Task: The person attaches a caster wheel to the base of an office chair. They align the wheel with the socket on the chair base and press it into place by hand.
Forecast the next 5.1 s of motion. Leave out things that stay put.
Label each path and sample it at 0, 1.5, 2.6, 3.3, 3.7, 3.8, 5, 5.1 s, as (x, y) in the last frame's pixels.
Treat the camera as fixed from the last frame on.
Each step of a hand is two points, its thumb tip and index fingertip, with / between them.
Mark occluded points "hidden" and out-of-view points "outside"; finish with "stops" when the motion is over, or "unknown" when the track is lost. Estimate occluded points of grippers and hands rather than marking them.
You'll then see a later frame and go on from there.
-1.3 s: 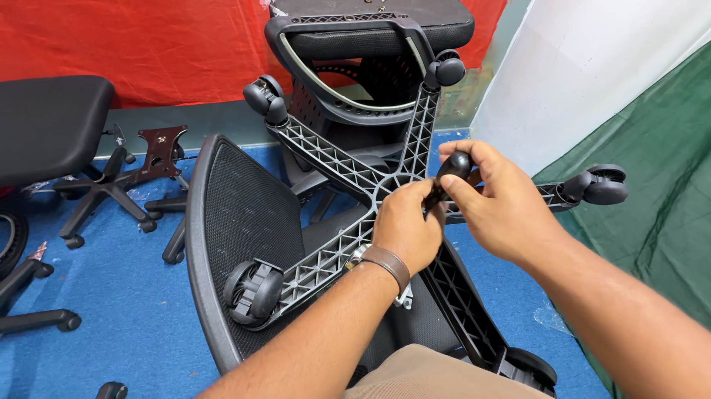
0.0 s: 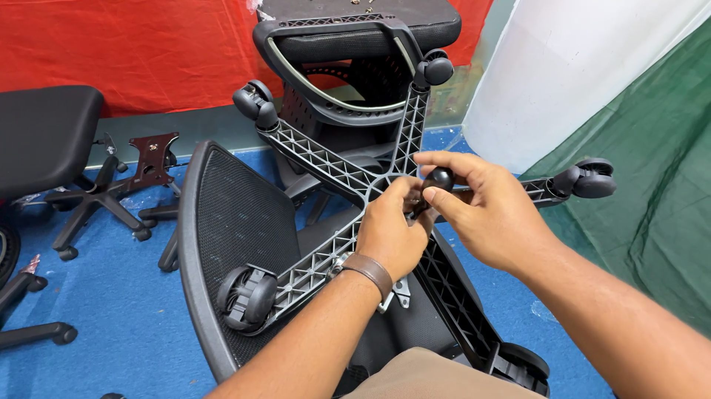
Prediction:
left hand: (437, 209)/(425, 186) (430, 206)/(423, 192) (438, 206)/(417, 195) (440, 210)/(429, 193) (443, 216)/(439, 205) (443, 214)/(440, 201) (442, 211)/(434, 194) (443, 209)/(430, 197)
right hand: (426, 191)/(415, 163) (423, 186)/(422, 161) (431, 187)/(430, 162) (434, 184)/(427, 157) (439, 189)/(427, 153) (431, 180)/(425, 136) (426, 186)/(446, 166) (422, 187)/(448, 171)

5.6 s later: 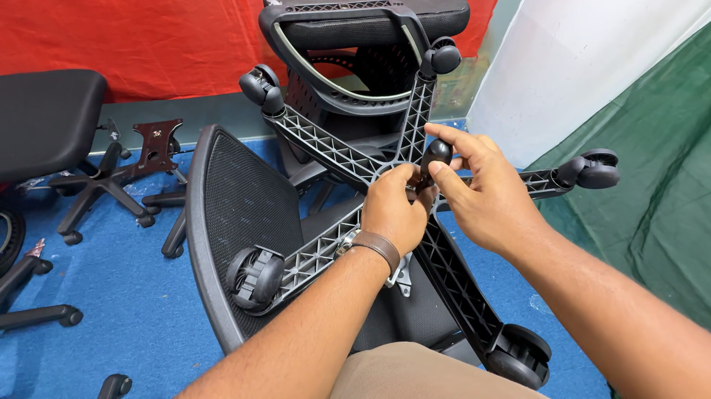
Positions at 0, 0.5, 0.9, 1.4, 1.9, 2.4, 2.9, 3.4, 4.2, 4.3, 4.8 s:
black round-handled screwdriver: (432, 164) (463, 156) (480, 179) (468, 193) (469, 197) (468, 200) (465, 206) (475, 211) (462, 198) (457, 199) (455, 203)
left hand: (433, 191)/(424, 182) (462, 187)/(447, 173) (481, 215)/(468, 202) (470, 223)/(459, 204) (462, 222)/(450, 197) (463, 230)/(451, 215) (465, 230)/(450, 212) (472, 232)/(461, 210) (459, 224)/(447, 209) (461, 224)/(453, 198) (460, 224)/(455, 204)
right hand: (433, 168)/(429, 129) (456, 161)/(470, 134) (474, 185)/(480, 157) (455, 199)/(457, 168) (458, 212)/(461, 179) (460, 212)/(469, 186) (460, 215)/(463, 192) (471, 223)/(481, 199) (457, 204)/(461, 180) (465, 209)/(456, 179) (466, 213)/(452, 178)

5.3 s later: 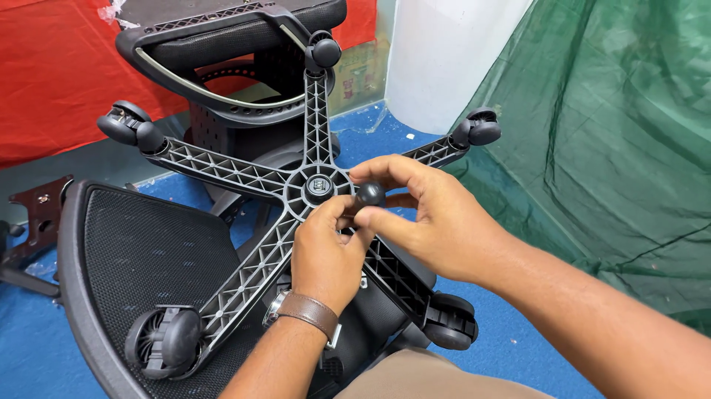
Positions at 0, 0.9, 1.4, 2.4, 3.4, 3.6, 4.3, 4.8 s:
black round-handled screwdriver: (364, 201) (370, 197) (374, 197) (389, 172) (400, 222) (410, 224) stops
left hand: (372, 225)/(362, 204) (373, 221)/(366, 198) (382, 220)/(370, 206) (397, 207)/(387, 188) (413, 248)/(415, 224) (412, 255)/(405, 241) stops
right hand: (363, 217)/(351, 180) (365, 211)/(360, 179) (372, 208)/(369, 181) (383, 180)/(376, 158) (411, 236)/(386, 197) (395, 238)/(391, 202) (407, 235)/(393, 202) (413, 240)/(388, 200)

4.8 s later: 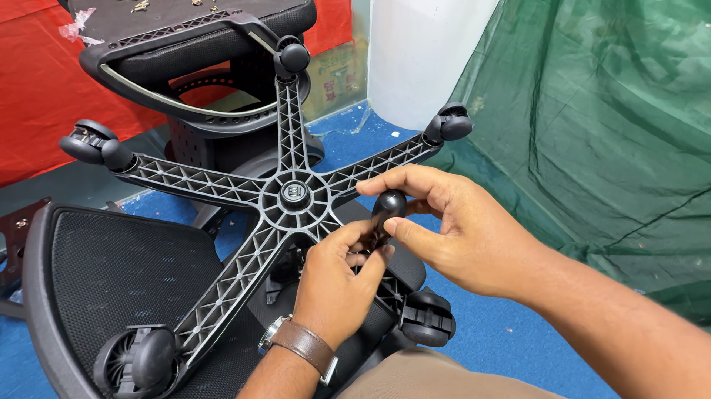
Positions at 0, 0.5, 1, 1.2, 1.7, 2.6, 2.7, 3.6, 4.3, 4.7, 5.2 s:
black round-handled screwdriver: (386, 214) (386, 222) (386, 223) (382, 219) (381, 218) (393, 213) (397, 215) (413, 213) (434, 241) (398, 223) (413, 221)
left hand: (390, 248)/(387, 231) (395, 247)/(382, 231) (397, 249)/(386, 233) (397, 250)/(391, 236) (398, 249)/(389, 242) (410, 245)/(401, 230) (411, 248)/(396, 235) (416, 252)/(414, 234) (438, 273)/(427, 261) (425, 249)/(402, 237) (431, 251)/(422, 234)
right hand: (390, 231)/(364, 193) (381, 233)/(376, 199) (381, 235)/(364, 205) (395, 234)/(364, 201) (392, 235)/(369, 200) (404, 227)/(375, 194) (403, 237)/(385, 203) (421, 226)/(391, 197) (427, 254)/(400, 180) (416, 240)/(414, 210) (415, 235)/(417, 198)

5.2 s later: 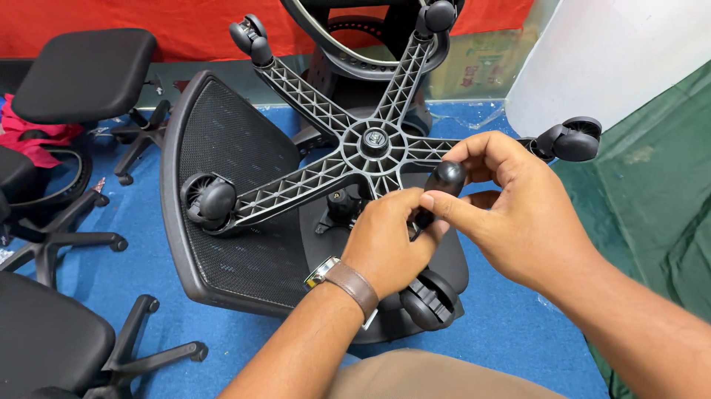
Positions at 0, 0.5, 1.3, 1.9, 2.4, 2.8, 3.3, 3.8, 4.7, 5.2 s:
black round-handled screwdriver: (438, 191) (442, 184) (432, 184) (451, 182) (444, 181) (435, 183) (432, 178) (428, 183) (418, 189) (430, 208)
left hand: (444, 226)/(443, 209) (441, 220)/(429, 215) (436, 220)/(420, 205) (442, 223)/(440, 205) (435, 216)/(437, 196) (431, 219)/(433, 208) (426, 216)/(428, 200) (430, 223)/(420, 204) (414, 239)/(411, 224) (433, 246)/(427, 226)
right hand: (431, 200)/(450, 170) (434, 190)/(440, 159) (420, 182)/(430, 160) (431, 186)/(423, 165) (438, 192)/(419, 155) (423, 190)/(429, 152) (421, 185)/(413, 151) (414, 193)/(421, 151) (413, 200)/(409, 167) (419, 210)/(400, 160)

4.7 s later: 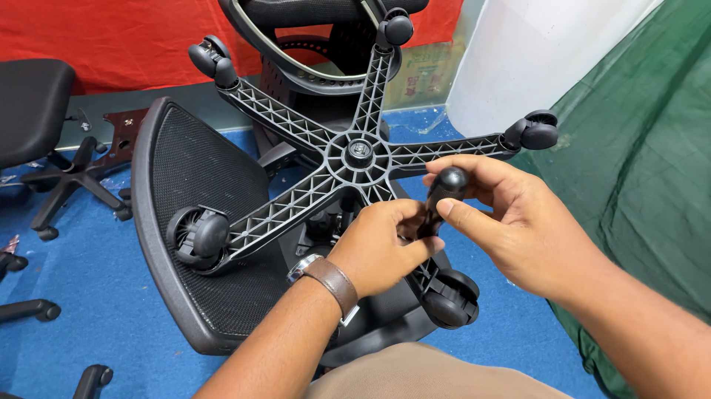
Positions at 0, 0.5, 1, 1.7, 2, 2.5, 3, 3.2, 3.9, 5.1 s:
black round-handled screwdriver: (441, 196) (460, 213) (445, 197) (449, 214) (455, 214) (438, 212) (447, 215) (443, 214) (430, 211) (459, 221)
left hand: (442, 245)/(433, 231) (464, 250)/(450, 231) (449, 239)/(434, 235) (446, 253)/(437, 250) (451, 252)/(438, 239) (443, 248)/(421, 245) (441, 253)/(425, 235) (438, 250)/(431, 234) (431, 246)/(425, 237) (456, 256)/(437, 239)
right hand: (445, 207)/(431, 176) (456, 216)/(428, 169) (443, 204)/(436, 172) (436, 216)/(422, 199) (440, 220)/(447, 185) (433, 224)/(440, 188) (429, 218)/(432, 197) (436, 221)/(421, 194) (421, 218)/(413, 197) (442, 224)/(424, 202)

